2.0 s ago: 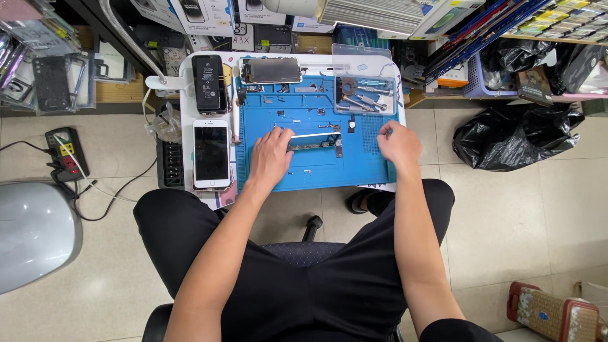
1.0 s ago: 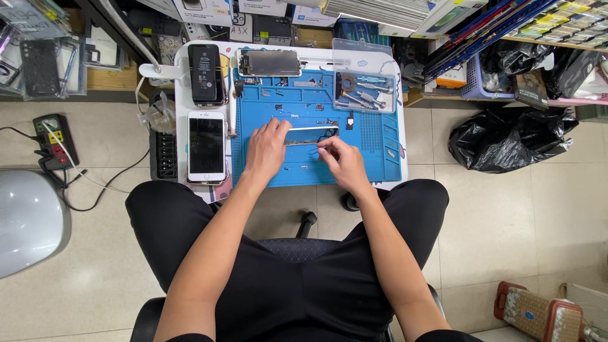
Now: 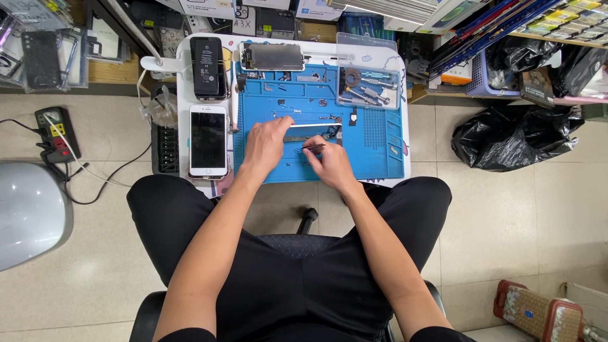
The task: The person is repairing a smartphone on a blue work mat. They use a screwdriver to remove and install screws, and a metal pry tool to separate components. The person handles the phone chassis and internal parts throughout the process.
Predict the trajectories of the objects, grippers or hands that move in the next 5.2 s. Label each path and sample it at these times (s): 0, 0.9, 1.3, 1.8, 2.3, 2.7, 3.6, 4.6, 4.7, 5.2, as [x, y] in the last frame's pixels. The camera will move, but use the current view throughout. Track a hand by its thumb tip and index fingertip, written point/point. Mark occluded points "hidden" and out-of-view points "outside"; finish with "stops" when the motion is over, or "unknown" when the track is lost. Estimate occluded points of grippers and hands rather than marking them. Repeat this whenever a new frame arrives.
metal tweezers: [318, 146] [318, 146] [347, 98] [335, 83] [331, 81] [330, 81] [332, 82] [306, 145] stops
right hand: [307, 152]/[305, 147] [310, 150]/[306, 147] [338, 101]/[335, 97] [324, 88]/[323, 85] [319, 87]/[318, 86] [319, 88]/[318, 85] [319, 88]/[319, 84] [297, 146]/[297, 143] stops

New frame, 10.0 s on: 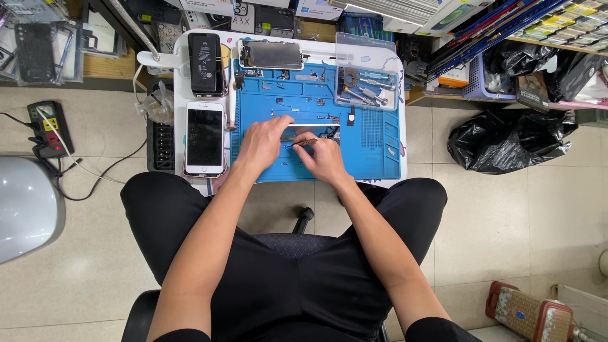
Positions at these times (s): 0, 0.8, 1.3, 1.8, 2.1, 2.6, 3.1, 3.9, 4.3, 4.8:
metal tweezers: [305, 142] [306, 141] [305, 141] [345, 105] [343, 85] [328, 84] [329, 84] [312, 139] [304, 140] [305, 141]
right hand: [298, 146]/[296, 143] [297, 147]/[296, 143] [299, 147]/[296, 144] [332, 108]/[328, 106] [330, 88]/[328, 84] [320, 89]/[320, 86] [320, 88]/[319, 84] [305, 137]/[302, 132] [298, 142]/[296, 137] [300, 144]/[296, 139]

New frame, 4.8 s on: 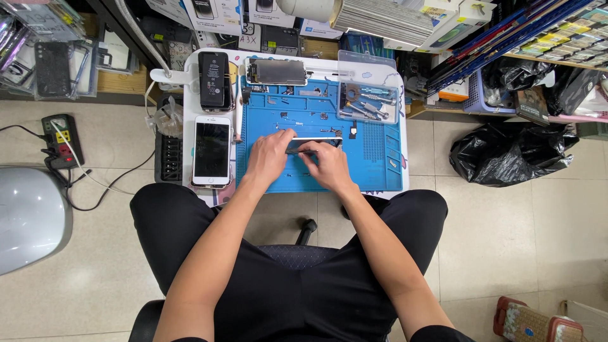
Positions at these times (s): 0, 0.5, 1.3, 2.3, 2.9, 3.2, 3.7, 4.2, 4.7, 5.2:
metal tweezers: [309, 152] [307, 152] [307, 152] [350, 109] [339, 99] [338, 99] [338, 99] [338, 99] [340, 100] [368, 117]
left hand: [280, 153]/[291, 140] [279, 153]/[289, 141] [274, 146]/[290, 139] [274, 144]/[290, 137] stops
right hand: [304, 155]/[301, 151] [303, 156]/[301, 153] [304, 154]/[301, 153] [341, 113]/[339, 109] [334, 106]/[331, 102] [333, 105]/[330, 101] [333, 106]/[332, 102] [332, 106]/[331, 100] [332, 106]/[332, 100] [355, 118]/[357, 110]

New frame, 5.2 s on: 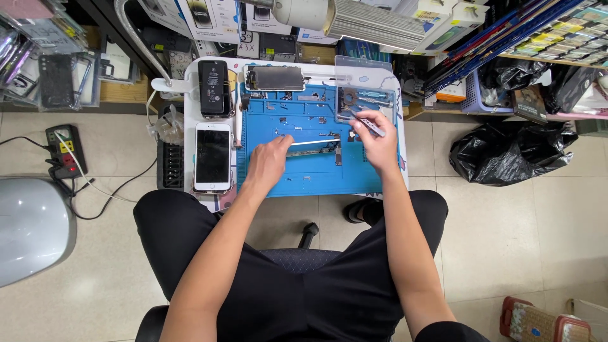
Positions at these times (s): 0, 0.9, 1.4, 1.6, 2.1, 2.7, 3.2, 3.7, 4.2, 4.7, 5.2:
metal tweezers: [367, 123] [385, 139] [379, 134] [379, 137] [378, 148] stops
silver precision screwdriver: hidden hidden hidden hidden [371, 111] [374, 111] [343, 132] [303, 150] [304, 149] [303, 148] [291, 145]
left hand: [277, 148]/[288, 147] [285, 154]/[294, 138] [293, 151]/[296, 144] [292, 150]/[295, 146] [289, 149]/[294, 145] [287, 156]/[294, 146] [285, 155]/[294, 145] [285, 156]/[294, 144] [285, 155]/[294, 144] [287, 156]/[294, 146] [288, 157]/[297, 138]
right hand: [355, 123]/[357, 116] [377, 152]/[374, 147] [376, 146]/[372, 138] [371, 147]/[372, 141] [373, 115]/[372, 111] [372, 116]/[377, 110] [351, 124]/[346, 126] [301, 151]/[302, 151] [301, 151]/[303, 151] [301, 149]/[302, 150] [294, 142]/[297, 143]

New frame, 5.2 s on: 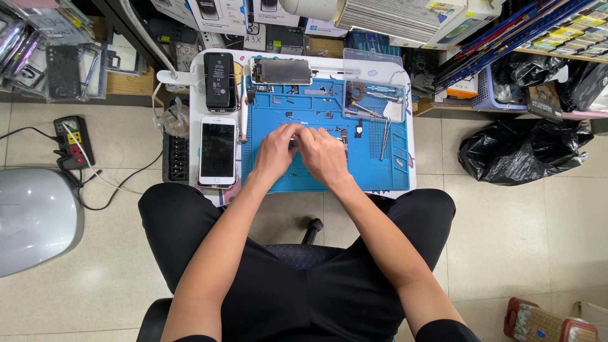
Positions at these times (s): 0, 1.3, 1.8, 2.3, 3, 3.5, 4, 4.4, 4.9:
left hand: [293, 150]/[303, 130] [296, 153]/[298, 138] [296, 153]/[298, 138] [297, 152]/[299, 138] [295, 153]/[299, 139] [295, 154]/[296, 140] stops

